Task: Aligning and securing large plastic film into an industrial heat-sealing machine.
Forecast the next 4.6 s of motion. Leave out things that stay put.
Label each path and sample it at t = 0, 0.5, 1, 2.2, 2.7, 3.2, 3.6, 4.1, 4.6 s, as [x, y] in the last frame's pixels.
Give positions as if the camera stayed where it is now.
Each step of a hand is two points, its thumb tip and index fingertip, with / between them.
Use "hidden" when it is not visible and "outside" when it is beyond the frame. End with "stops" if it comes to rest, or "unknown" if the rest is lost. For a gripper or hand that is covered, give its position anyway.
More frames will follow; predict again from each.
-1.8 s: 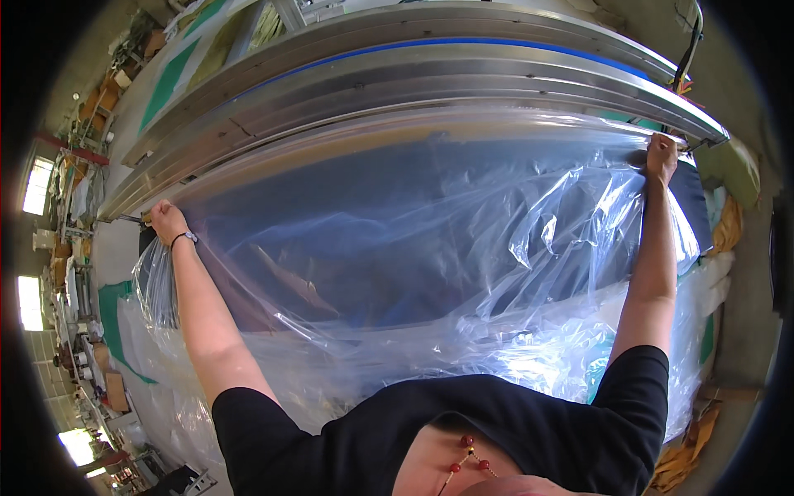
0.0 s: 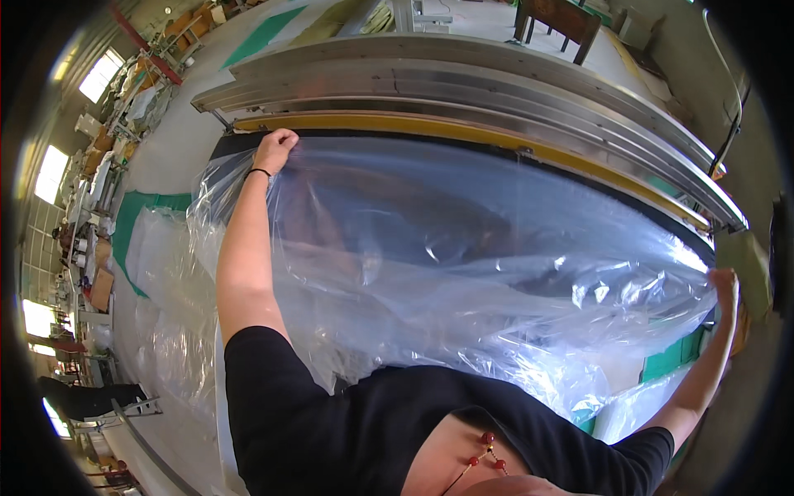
large clear plastic film: [453, 267] [460, 307] [381, 298] [367, 327] [317, 279] [351, 268] [370, 274] [393, 282] [396, 294]
left hand: [294, 135]/[293, 135] [418, 186]/[414, 186] [246, 252]/[237, 254] [241, 399]/[249, 397] [123, 189]/[114, 189] [219, 143]/[199, 140] [284, 183]/[284, 162] [336, 232]/[327, 198] [345, 203]/[337, 176]
right hand: [718, 271]/[718, 269] [670, 239]/[667, 223] [530, 220]/[533, 218] [634, 248]/[635, 249] [616, 251]/[617, 253] [623, 261]/[625, 258] [594, 245]/[599, 244] [577, 235]/[587, 232] [580, 233]/[586, 228]

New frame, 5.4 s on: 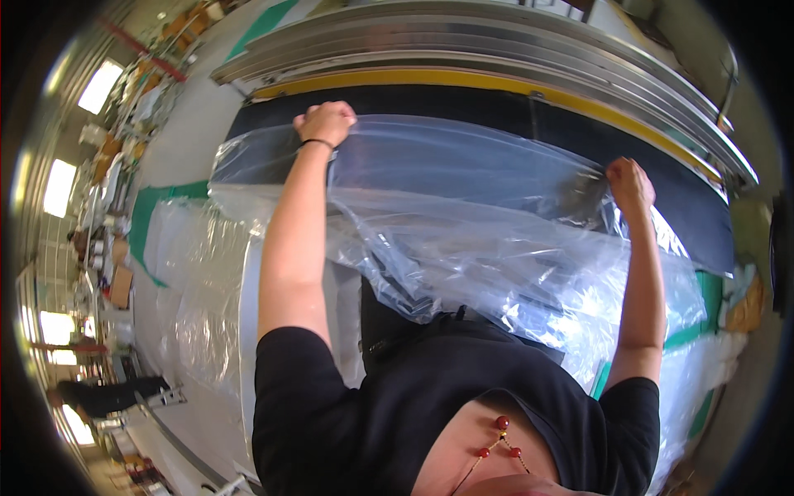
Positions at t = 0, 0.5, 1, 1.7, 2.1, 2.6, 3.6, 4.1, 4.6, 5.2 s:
large clear plastic film: [453, 229] [476, 206] [481, 200] [483, 199] [475, 204] [462, 206] [474, 208] [458, 218] [454, 246] [434, 240]
left hand: [350, 118]/[351, 117] [340, 77]/[339, 79] [341, 73]/[334, 71] [344, 75]/[343, 73] [347, 80]/[346, 76] [350, 78]/[339, 78] [327, 101]/[314, 94] [318, 122]/[309, 115] [440, 169]/[436, 155] [432, 153]/[427, 149]
right hand: [615, 170]/[616, 168] [609, 111]/[606, 105] [607, 117]/[600, 105] [606, 120]/[611, 117] [609, 120]/[602, 107] [610, 110]/[615, 108] [606, 105]/[608, 93] [681, 178]/[684, 190] [574, 186]/[567, 150] [499, 172]/[495, 167]

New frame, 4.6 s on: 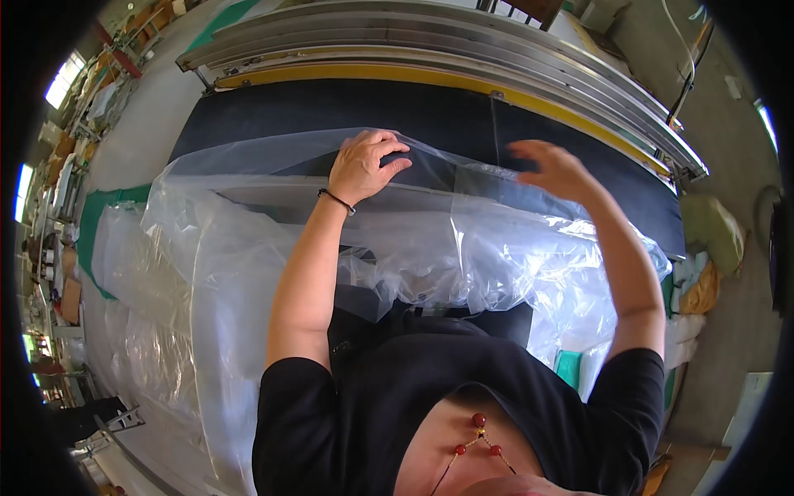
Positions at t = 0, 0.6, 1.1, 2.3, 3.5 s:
large clear plastic film: [422, 236] [401, 230] [328, 248] [370, 220] [400, 237]
left hand: [410, 162]/[405, 148] [402, 145]/[397, 142] [249, 152]/[274, 146] [251, 112]/[245, 102] [481, 290]/[485, 291]
right hand: [534, 179]/[528, 147] [465, 165]/[461, 161] [490, 134]/[477, 126] [696, 232]/[695, 225] [664, 211]/[666, 207]

